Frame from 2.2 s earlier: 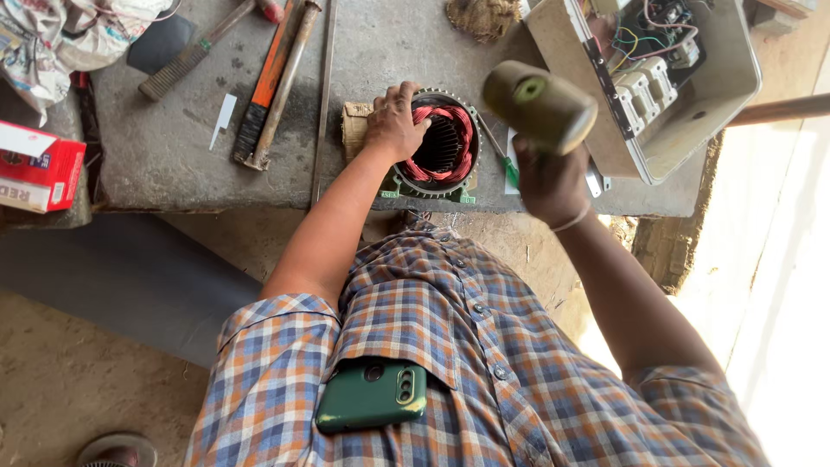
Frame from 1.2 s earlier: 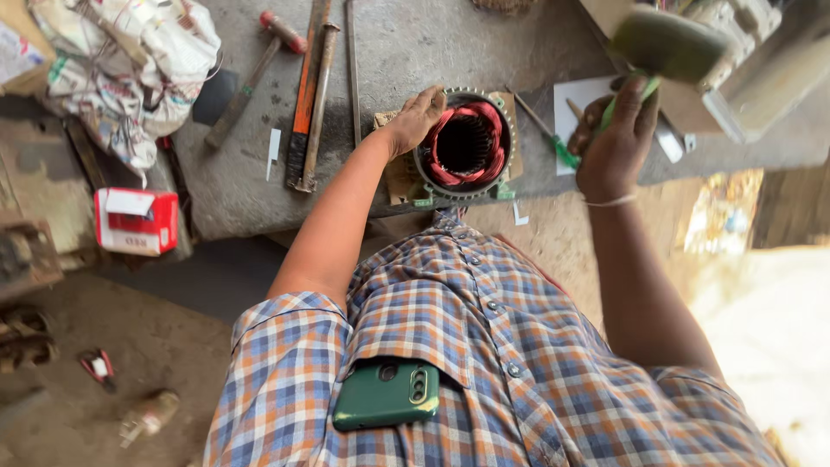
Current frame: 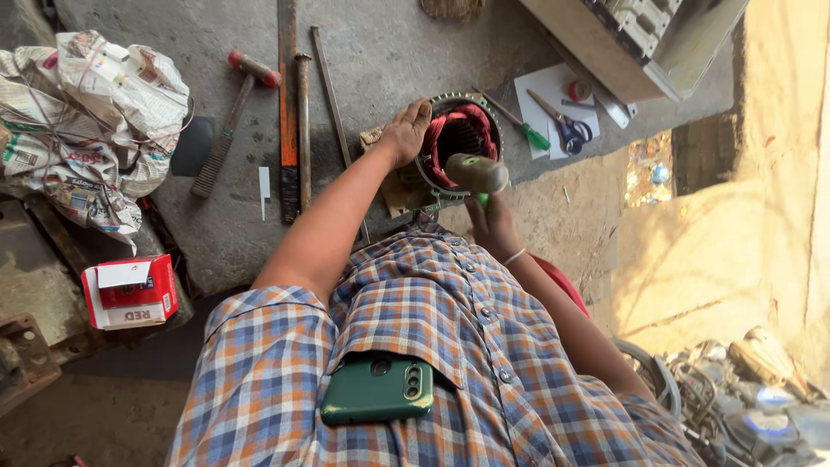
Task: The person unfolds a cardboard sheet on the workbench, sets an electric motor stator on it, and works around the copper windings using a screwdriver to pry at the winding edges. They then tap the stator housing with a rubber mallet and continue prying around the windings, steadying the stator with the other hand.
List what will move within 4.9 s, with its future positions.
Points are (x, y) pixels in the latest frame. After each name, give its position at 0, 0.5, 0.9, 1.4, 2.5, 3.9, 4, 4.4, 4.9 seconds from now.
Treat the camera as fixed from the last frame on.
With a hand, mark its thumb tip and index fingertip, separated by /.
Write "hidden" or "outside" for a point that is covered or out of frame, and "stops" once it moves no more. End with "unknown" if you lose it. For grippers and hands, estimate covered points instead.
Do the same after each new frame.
rubber mallet with green handle: (477, 175) (538, 62) (425, 40) (482, 59) (482, 34) (482, 85) (500, 76) (522, 207) (504, 151)
motor stator with copper windings: (456, 145) (453, 135) (446, 130) (445, 132) (435, 128) (434, 131) (431, 130) stops
left hand: (432, 102)/(426, 92) (418, 97)/(408, 90) (413, 139)/(392, 135) (399, 72)/(385, 74) (391, 146)/(376, 145) stops
right hand: (468, 202)/(478, 197) (518, 88)/(519, 71) (425, 65)/(408, 48) (483, 65)/(469, 63) (479, 50)/(476, 57) (488, 80)/(484, 75) (491, 86)/(484, 78) (502, 165)/(490, 151) (491, 115)/(480, 98)

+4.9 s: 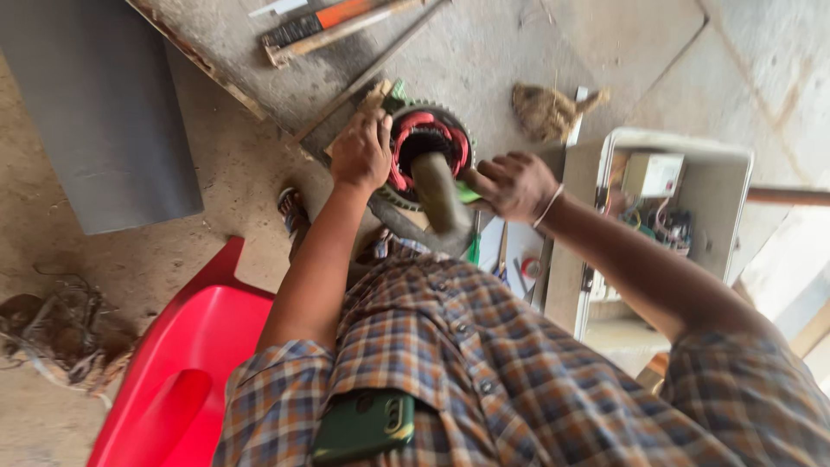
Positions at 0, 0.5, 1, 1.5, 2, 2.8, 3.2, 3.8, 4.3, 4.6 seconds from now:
rubber mallet with green handle: (442, 196) (500, 103) (503, 183) (466, 227) (453, 225) stops
green-handled screwdriver: (475, 243) (475, 243) (475, 243) hidden hidden (472, 235) (480, 216) (480, 222) (480, 230) (482, 236)
motor stator with copper windings: (425, 153) (423, 158) (423, 167) (414, 182) (405, 175) (413, 184) (419, 184) stops
left hand: (387, 115)/(381, 113) (381, 117)/(378, 115) (382, 129)/(379, 123) (433, 148)/(440, 139) (415, 160)/(428, 142) (433, 178)/(443, 159) (435, 176)/(445, 165) (441, 179)/(447, 164) (437, 178)/(444, 163) (433, 178)/(441, 162)
right hand: (464, 193)/(472, 173) (487, 133)/(497, 128) (484, 206)/(487, 201) (452, 245)/(464, 251) (460, 231)/(468, 228) (482, 235)/(465, 227) (482, 204)/(463, 201) (475, 211)/(465, 206) (458, 207)/(455, 196) (471, 222)/(457, 204)

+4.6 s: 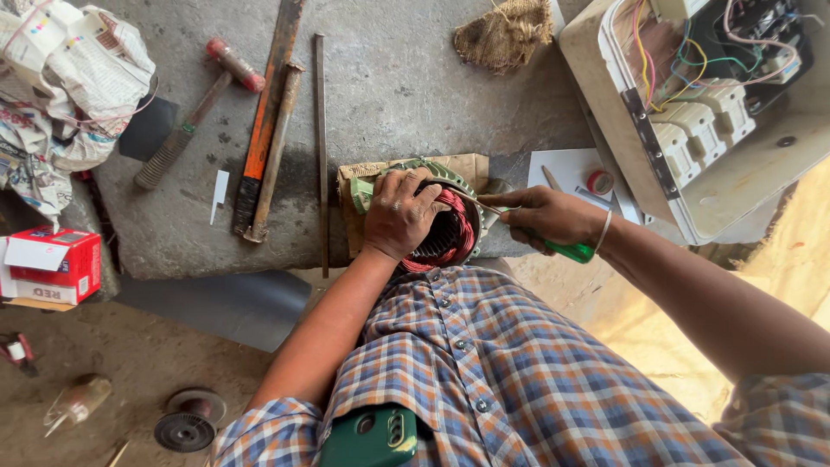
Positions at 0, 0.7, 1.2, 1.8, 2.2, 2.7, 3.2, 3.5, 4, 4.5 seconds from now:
green-handled screwdriver: (525, 227) (507, 243) (513, 219) (434, 226) (442, 216) (490, 239) (437, 245) (435, 227) (495, 292) (457, 323)
motor stator with copper windings: (434, 221) (431, 225) (423, 229) (400, 220) (412, 219) (418, 221) (404, 216) (407, 218) (417, 220) (405, 219)
left hand: (442, 205)/(437, 186) (432, 207)/(431, 195) (423, 203)/(425, 187) (409, 188)/(405, 180) (418, 187)/(419, 173) (430, 199)/(419, 181) (414, 196)/(411, 183) (424, 197)/(407, 171) (429, 205)/(432, 185) (430, 217)/(449, 220)
right hand: (505, 221)/(481, 203) (481, 223)/(460, 205) (471, 210)/(451, 197) (423, 202)/(405, 182) (412, 202)/(400, 184) (464, 221)/(447, 201) (419, 200)/(415, 189) (424, 187)/(417, 172) (497, 290)/(490, 262) (465, 314)/(453, 285)

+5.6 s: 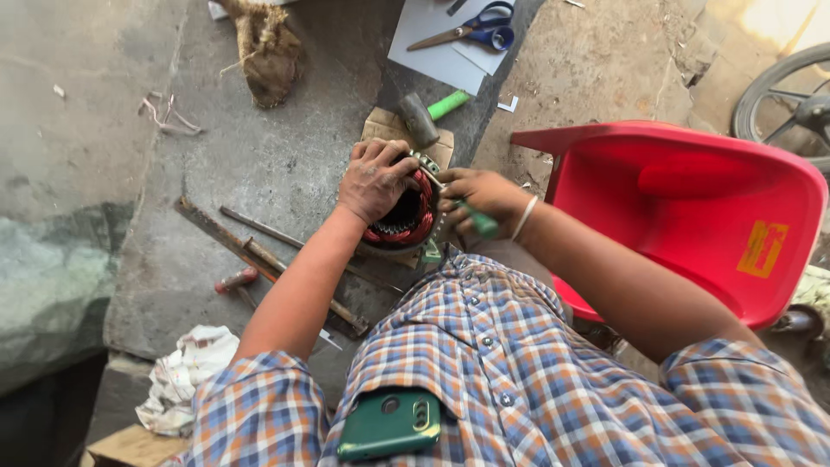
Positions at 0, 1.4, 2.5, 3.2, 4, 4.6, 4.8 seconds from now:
green-handled screwdriver: (460, 205) (509, 219) (517, 162) (488, 194) (447, 126) (410, 235) (368, 205)
motor stator with copper windings: (396, 208) (396, 199) (382, 182) (387, 181) (385, 177) stops
left hand: (414, 181)/(413, 164) (412, 175)/(418, 162) (424, 232)/(393, 204) (425, 217)/(408, 199) (409, 214)/(402, 197) (394, 220)/(394, 205) (402, 220)/(398, 204)
right hand: (437, 192)/(425, 179) (502, 211)/(488, 193) (509, 165)/(499, 169) (472, 199)/(466, 206) (431, 117)/(436, 133) (388, 238)/(394, 227) (365, 218)/(378, 206)

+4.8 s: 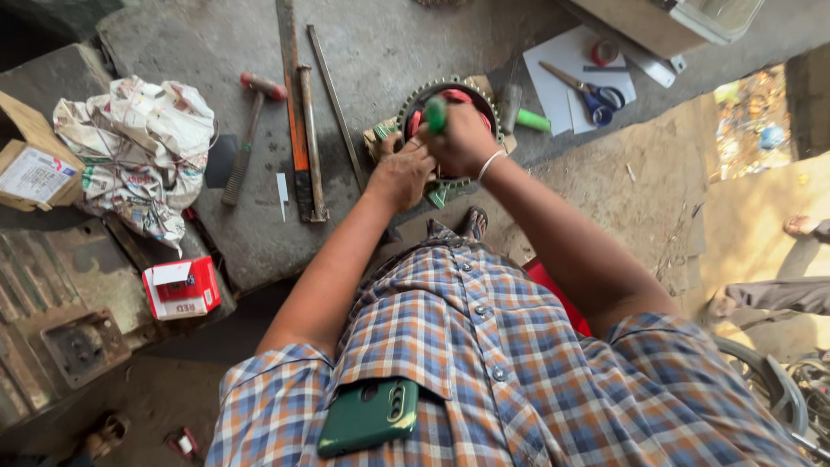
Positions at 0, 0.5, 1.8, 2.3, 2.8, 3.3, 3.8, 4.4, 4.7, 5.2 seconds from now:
green-handled screwdriver: (434, 123) (497, 208) (516, 162) (505, 144) (415, 43) (317, 90) (389, 52) (396, 41) (403, 39) (403, 33)
motor stator with copper windings: (447, 127) (450, 132) (452, 134) (453, 131) (453, 117) (456, 115) (459, 117) (455, 114) stops
left hand: (427, 174)/(434, 162) (407, 187)/(410, 170) (451, 177)/(449, 170) (453, 171)/(453, 161) (437, 121)/(386, 116) (436, 122)/(389, 112) (442, 123)/(393, 110) (441, 119)/(391, 107) (439, 116)/(391, 104) (433, 111)/(388, 106)
right hand: (423, 130)/(439, 133) (498, 197)/(491, 198) (513, 157)/(502, 166) (506, 128)/(495, 142) (412, 36)/(422, 54) (325, 91)/(343, 90) (386, 36)/(398, 50) (397, 19)/(405, 33) (410, 22)/(419, 38) (401, 9)/(403, 25)

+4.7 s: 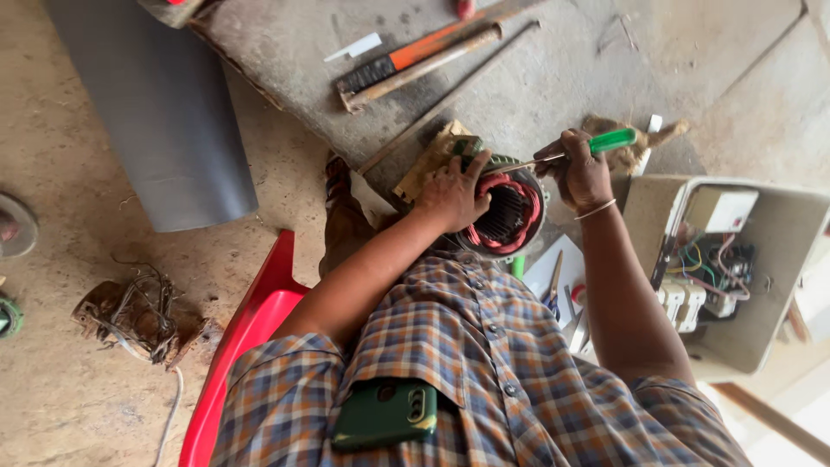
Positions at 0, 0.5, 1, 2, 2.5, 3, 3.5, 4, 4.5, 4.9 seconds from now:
rubber mallet with green handle: (519, 265) (519, 265) (519, 265) (534, 244) (529, 223) (511, 230) (567, 213) (524, 220) (530, 228) (535, 234)
green-handled screwdriver: (568, 154) (567, 147) (662, 221) (560, 264) stops
motor stator with copper windings: (499, 209) (498, 206) (492, 210) (478, 203) (480, 212) (489, 218) stops
left hand: (490, 197)/(485, 146) (493, 190)/(481, 144) (491, 194)/(503, 166) (438, 245)/(464, 204) (432, 253)/(472, 194) (442, 260)/(479, 205) stops
right hand: (567, 143)/(554, 156) (571, 128)/(557, 133) (648, 192)/(629, 200) (510, 244)/(524, 240) (501, 237)/(499, 237) (491, 252)/(482, 256) (523, 247)/(524, 244) (498, 254)/(508, 261) (499, 252)/(490, 250) (498, 260)/(505, 261)

